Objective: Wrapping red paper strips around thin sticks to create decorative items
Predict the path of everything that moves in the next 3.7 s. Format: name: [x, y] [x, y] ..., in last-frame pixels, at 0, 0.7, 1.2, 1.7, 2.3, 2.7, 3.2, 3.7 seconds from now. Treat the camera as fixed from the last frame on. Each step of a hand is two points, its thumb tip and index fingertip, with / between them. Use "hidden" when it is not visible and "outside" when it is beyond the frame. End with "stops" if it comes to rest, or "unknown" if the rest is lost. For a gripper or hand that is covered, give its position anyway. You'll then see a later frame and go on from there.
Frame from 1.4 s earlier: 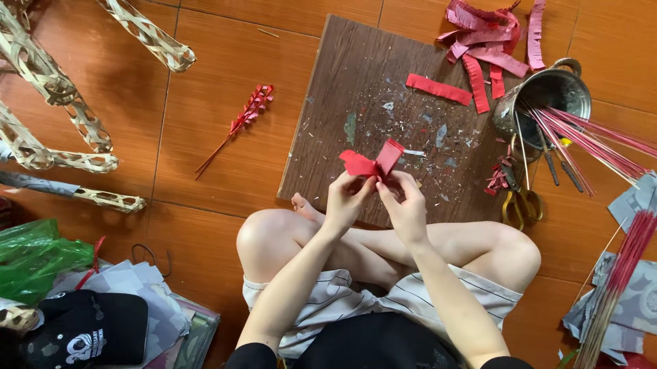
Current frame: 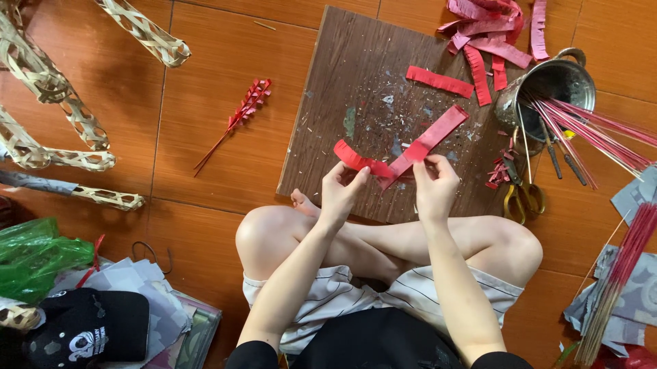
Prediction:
red paper strip: [364, 163] [344, 157] [376, 158] [401, 175] [371, 184] [371, 178] [363, 182] [361, 182]
pink paper strip: [425, 145] [468, 96] [470, 71] stops
thin wooden stick: [525, 142] [525, 142] [525, 142] [525, 142] [525, 142] [524, 137] [532, 127] [541, 127]
left hand: [369, 169]/[365, 165] [358, 166]/[351, 155] [372, 183]/[375, 160] [389, 192]/[389, 162] [368, 172]/[370, 165] [361, 163]/[365, 159] [364, 167]/[362, 160] [357, 163]/[360, 157]
right hand: [418, 161]/[422, 160] [463, 99]/[467, 96] [375, 173]/[381, 150] [391, 172]/[381, 180] [511, 133]/[500, 130] [520, 158]/[517, 156] [526, 169]/[512, 167] [543, 147]/[539, 141]

